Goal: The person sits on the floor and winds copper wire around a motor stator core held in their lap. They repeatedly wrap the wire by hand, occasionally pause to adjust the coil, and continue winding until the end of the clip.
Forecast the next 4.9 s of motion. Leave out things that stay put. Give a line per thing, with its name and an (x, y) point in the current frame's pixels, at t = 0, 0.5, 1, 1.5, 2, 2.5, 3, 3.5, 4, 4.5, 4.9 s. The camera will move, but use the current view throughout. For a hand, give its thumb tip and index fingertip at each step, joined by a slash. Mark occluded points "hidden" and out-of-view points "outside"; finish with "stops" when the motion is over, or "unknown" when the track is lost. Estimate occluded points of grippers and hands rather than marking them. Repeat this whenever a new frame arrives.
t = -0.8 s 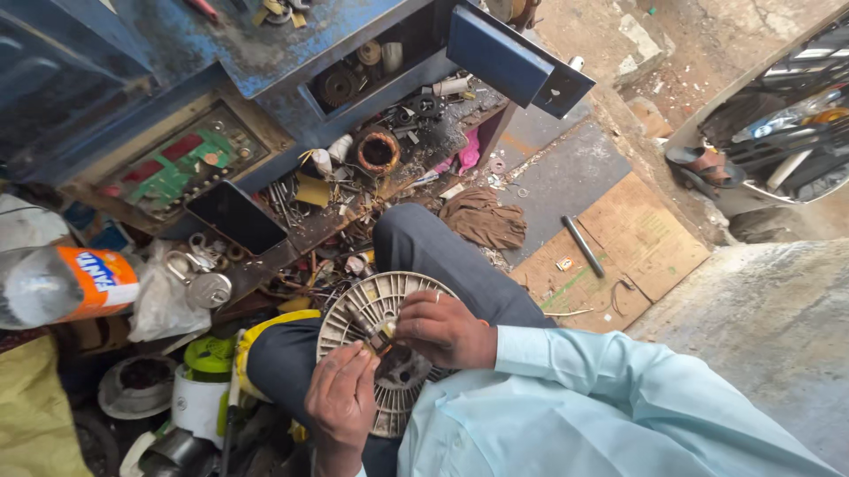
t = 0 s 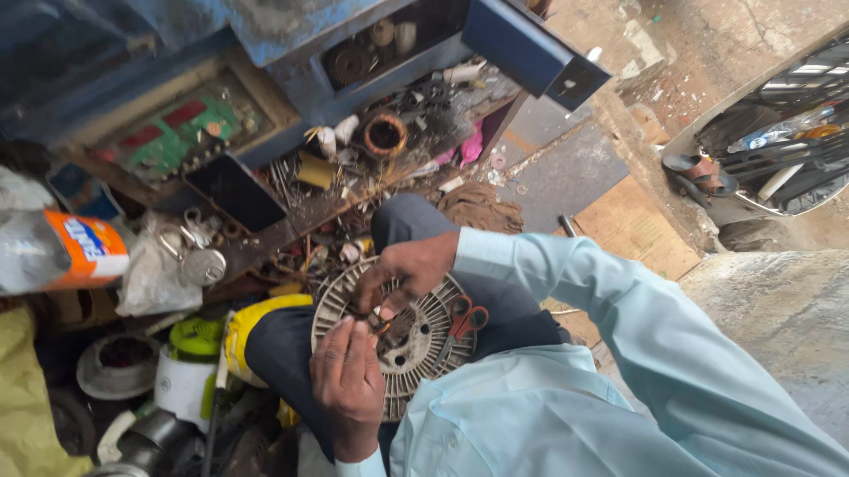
metal motor core with shaft: (379, 322) (373, 328) (373, 328) (373, 328) (373, 328) (373, 328) (348, 339) (349, 346) (289, 359) stops
thin copper wire: (382, 329) (371, 335) (360, 316) (350, 299) (351, 316) (352, 334) (354, 353) (365, 348) (355, 343) (359, 345) (362, 346)
left hand: (370, 334)/(360, 322) (357, 301)/(347, 305) (337, 338)/(330, 337) (339, 354)/(330, 340) (351, 356)/(346, 351) (329, 350)/(329, 340) (328, 337)/(327, 329) (344, 311)/(331, 315) (331, 314)/(320, 313) (334, 335)/(330, 335) (355, 354)/(347, 347)
right hand: (388, 321)/(363, 315) (346, 298)/(346, 291) (335, 285)/(334, 282) (357, 291)/(355, 288) (390, 306)/(389, 299) (411, 331)/(398, 327) (388, 355)/(378, 355) (358, 307)/(349, 308) (340, 297)/(329, 295) (337, 276)/(335, 275) (398, 328)/(390, 318)

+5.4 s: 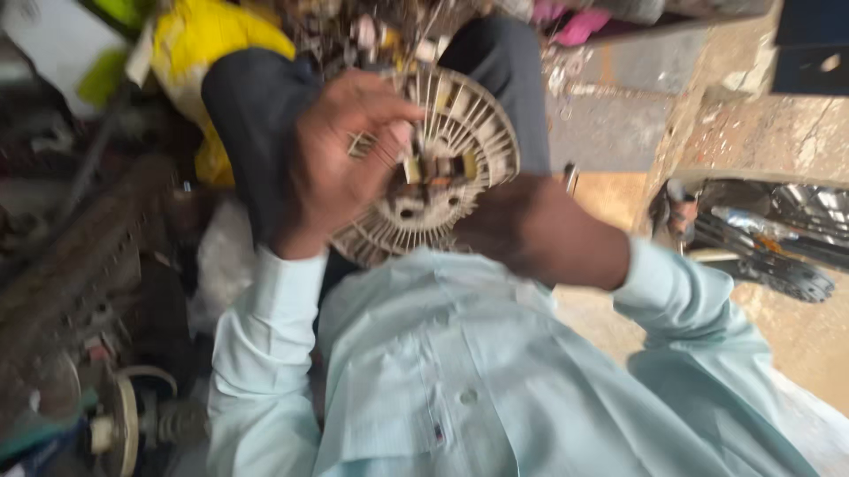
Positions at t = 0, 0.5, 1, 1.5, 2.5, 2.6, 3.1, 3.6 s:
metal motor core with shaft: (439, 168) (425, 163) (422, 169) (438, 156) (424, 165) (418, 162) (430, 160) (430, 160)
thin copper wire: (439, 183) (420, 181) (425, 179) (430, 169) (431, 133) (425, 131) (438, 176) (441, 109)
left hand: (414, 137)/(419, 127) (413, 133)/(414, 118) (424, 116)/(411, 111) (433, 113)/(420, 110) (418, 94)/(411, 82) (410, 103)/(404, 90) (397, 128)/(398, 122) (429, 177)/(420, 165)
right hand: (481, 196)/(479, 190) (450, 200)/(450, 180) (436, 148)/(444, 124) (451, 58)/(457, 54) (443, 149)/(447, 138) (435, 160)/(435, 151) (501, 256)/(477, 239) (444, 103)/(444, 96)

